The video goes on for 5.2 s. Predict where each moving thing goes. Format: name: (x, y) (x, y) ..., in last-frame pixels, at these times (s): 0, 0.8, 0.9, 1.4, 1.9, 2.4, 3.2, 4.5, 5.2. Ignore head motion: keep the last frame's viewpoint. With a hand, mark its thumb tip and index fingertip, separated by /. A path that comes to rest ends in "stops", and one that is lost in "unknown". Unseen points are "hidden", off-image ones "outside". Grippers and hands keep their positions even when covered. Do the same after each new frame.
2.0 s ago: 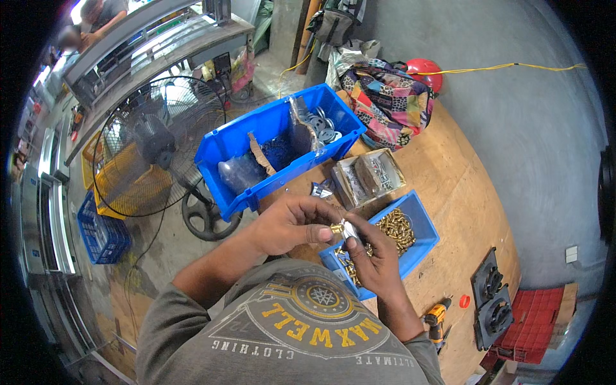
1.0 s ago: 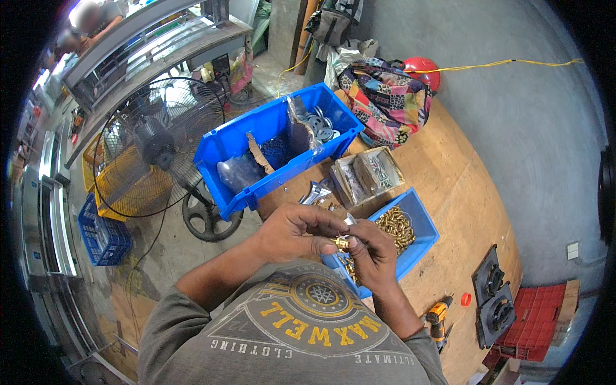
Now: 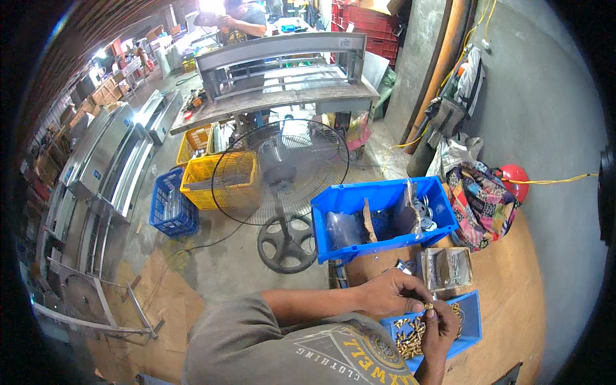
white thread seal tape roll: (428, 303) (422, 307) (423, 307) (423, 299) (423, 299) (419, 302) (423, 300) (421, 305) (438, 286)
small brass fitting: (428, 306) (411, 312) (411, 315) (416, 317) (418, 315) (418, 300) (414, 312) (420, 280) (421, 306)
left hand: (420, 312)/(428, 303) (405, 315)/(419, 285) (404, 318)/(419, 289) (407, 319)/(418, 304) (407, 320)/(417, 309) (413, 303)/(413, 295) (408, 318)/(418, 298) (411, 286)/(415, 278) (410, 313)/(415, 305)
right hand: (428, 311)/(426, 307) (420, 306)/(418, 299) (420, 306)/(418, 299) (417, 309)/(417, 300) (418, 311)/(416, 302) (413, 313)/(414, 303) (416, 313)/(415, 304) (407, 321)/(429, 291) (443, 300)/(449, 266)

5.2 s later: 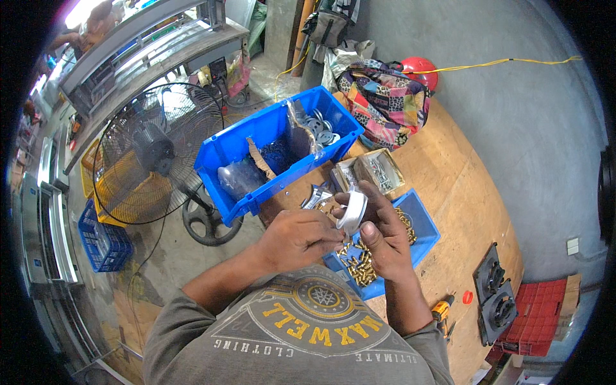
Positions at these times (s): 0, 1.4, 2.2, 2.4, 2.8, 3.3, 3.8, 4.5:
white thread seal tape roll: (353, 211) (363, 202) (342, 233) (352, 231) (356, 207) (344, 208) (341, 228) (349, 201)
small brass fitting: (346, 238) (351, 243) (336, 207) (339, 216) (345, 233) (340, 227) (335, 205) (340, 228)
left hand: (336, 249)/(338, 238) (342, 250)/(343, 243) (330, 217)/(326, 208) (328, 223)/(332, 215) (336, 244)/(339, 235) (334, 235)/(331, 224) (328, 215)/(329, 206) (334, 236)/(332, 229)
right hand: (364, 228)/(360, 181) (366, 211)/(372, 168) (336, 251)/(356, 202) (348, 252)/(365, 196) (362, 209)/(374, 168) (351, 210)/(347, 182) (336, 242)/(357, 196) (351, 209)/(351, 179)

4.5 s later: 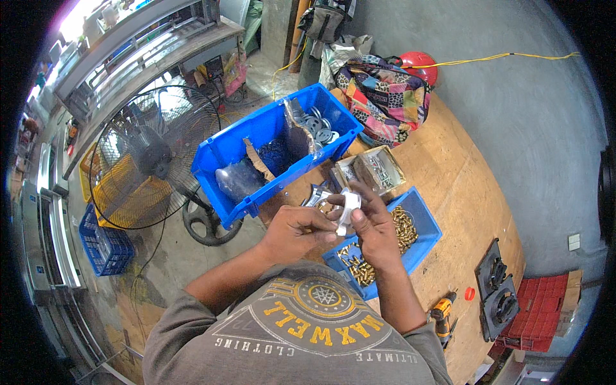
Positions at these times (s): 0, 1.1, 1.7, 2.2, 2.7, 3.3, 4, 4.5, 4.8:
white thread seal tape roll: (349, 204) (356, 248) (411, 252) (414, 294) (400, 285) (412, 276) (423, 283) (424, 284) (419, 282)
small brass fitting: (341, 231) (331, 254) (306, 217) hidden hidden hidden hidden hidden hidden
left hand: (334, 239)/(332, 232) (332, 260)/(335, 250) (305, 222)/(305, 215) (355, 263)/(357, 255) (349, 256)/(350, 249) (398, 295)/(403, 277) (410, 297)/(409, 285) (402, 302)/(411, 281) (400, 308)/(413, 281)
right hand: (351, 212)/(351, 181) (338, 264)/(338, 259) (399, 263)/(397, 258) (414, 293)/(411, 291) (395, 289)/(393, 284) (406, 288)/(397, 283) (431, 307)/(403, 286) (428, 306)/(404, 288) (412, 301)/(403, 292)

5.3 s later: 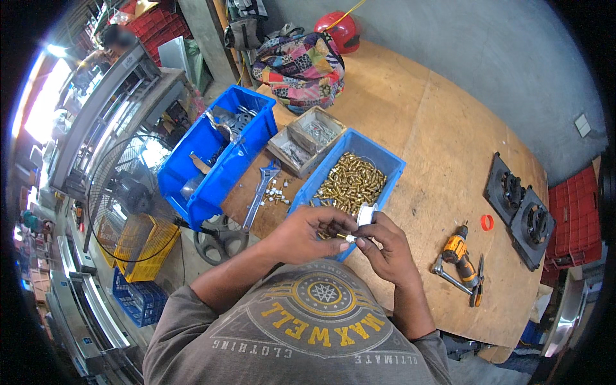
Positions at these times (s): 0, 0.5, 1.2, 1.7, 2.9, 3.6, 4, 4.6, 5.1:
white thread seal tape roll: (366, 217) (362, 211) (350, 208) (343, 206) (328, 222) (347, 234) (356, 211) (340, 208) (333, 243)
small brass fitting: (346, 238) (353, 223) (341, 219) (334, 217) (318, 203) (333, 211) (345, 231) (339, 231) (321, 204)
left hand: (346, 248)/(352, 229) (350, 231)/(352, 220) (337, 220)/(340, 204) (333, 220)/(329, 225) (317, 210)/(320, 205) (329, 220)/(325, 212) (336, 232)/(329, 228) (334, 241)/(331, 229) (319, 215)/(314, 204)
right hand: (357, 241)/(356, 233) (357, 222)/(357, 222) (347, 206)/(344, 205) (339, 223)/(338, 217) (321, 242)/(329, 199) (341, 254)/(350, 201) (359, 222)/(361, 177) (340, 216)/(336, 184) (335, 262)/(343, 207)

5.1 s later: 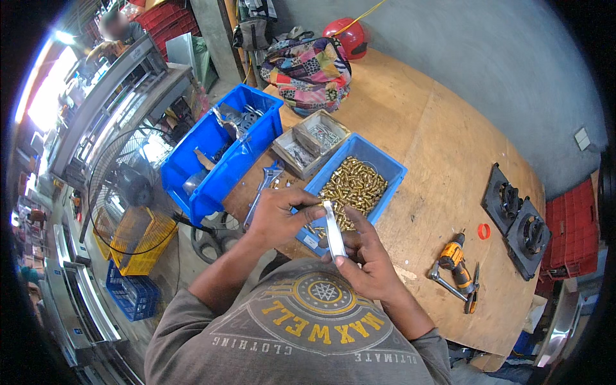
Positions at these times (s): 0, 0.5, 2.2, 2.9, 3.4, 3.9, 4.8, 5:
white thread seal tape roll: (336, 242) (350, 231) (347, 223) (340, 203) (338, 205) (339, 219) (314, 238) (309, 242)
small brass fitting: (325, 204) hidden hidden (328, 223) (320, 216) (322, 231) (309, 227) hidden
left hand: (323, 214)/(318, 204) (330, 230)/(328, 223) (329, 235)/(328, 230) (326, 230)/(325, 224) (318, 220)/(319, 215) (323, 240)/(324, 220) (310, 231)/(310, 223) (270, 193)/(268, 188)
right hand: (337, 260)/(347, 207) (351, 246)/(358, 187) (346, 238)/(351, 186) (331, 226)/(327, 201) (326, 224)/(325, 213) (327, 237)/(327, 230) (318, 233)/(317, 230) (312, 247)/(311, 242)

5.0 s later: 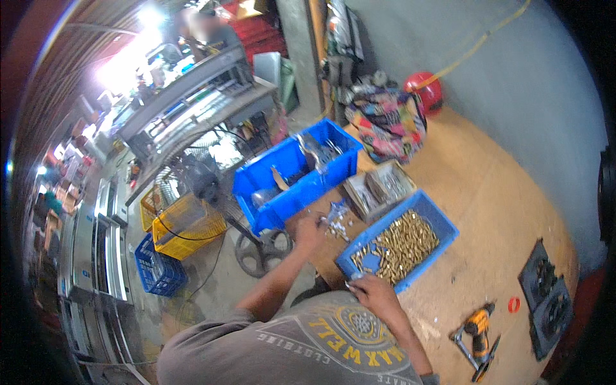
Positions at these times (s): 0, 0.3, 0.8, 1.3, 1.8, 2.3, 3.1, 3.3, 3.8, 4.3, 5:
white thread seal tape roll: (356, 278) (397, 259) (404, 259) (405, 254) (380, 237) (345, 213) (334, 201) (333, 202) (340, 203) (337, 196) (326, 218)
small brass fitting: hidden hidden hidden hidden hidden (338, 230) (328, 216) (325, 220) (322, 222) (318, 209) (322, 200)
left hand: (333, 226)/(332, 221) (330, 216)/(331, 210) (377, 266)/(382, 259) (374, 267)/(373, 264) (372, 252)/(377, 246) (331, 235)/(339, 208) (319, 213)/(328, 205) (318, 216)/(325, 204) (315, 226)/(322, 206) (309, 212)/(317, 199) (320, 206)/(320, 198)
right hand: (358, 283)/(358, 279) (390, 269)/(390, 265) (398, 267)/(398, 263) (395, 263)/(396, 257) (388, 252)/(390, 248) (339, 222)/(336, 223) (324, 225)/(323, 210) (321, 226)/(320, 208) (325, 233)/(323, 211) (331, 227)/(324, 198) (320, 232)/(333, 193)

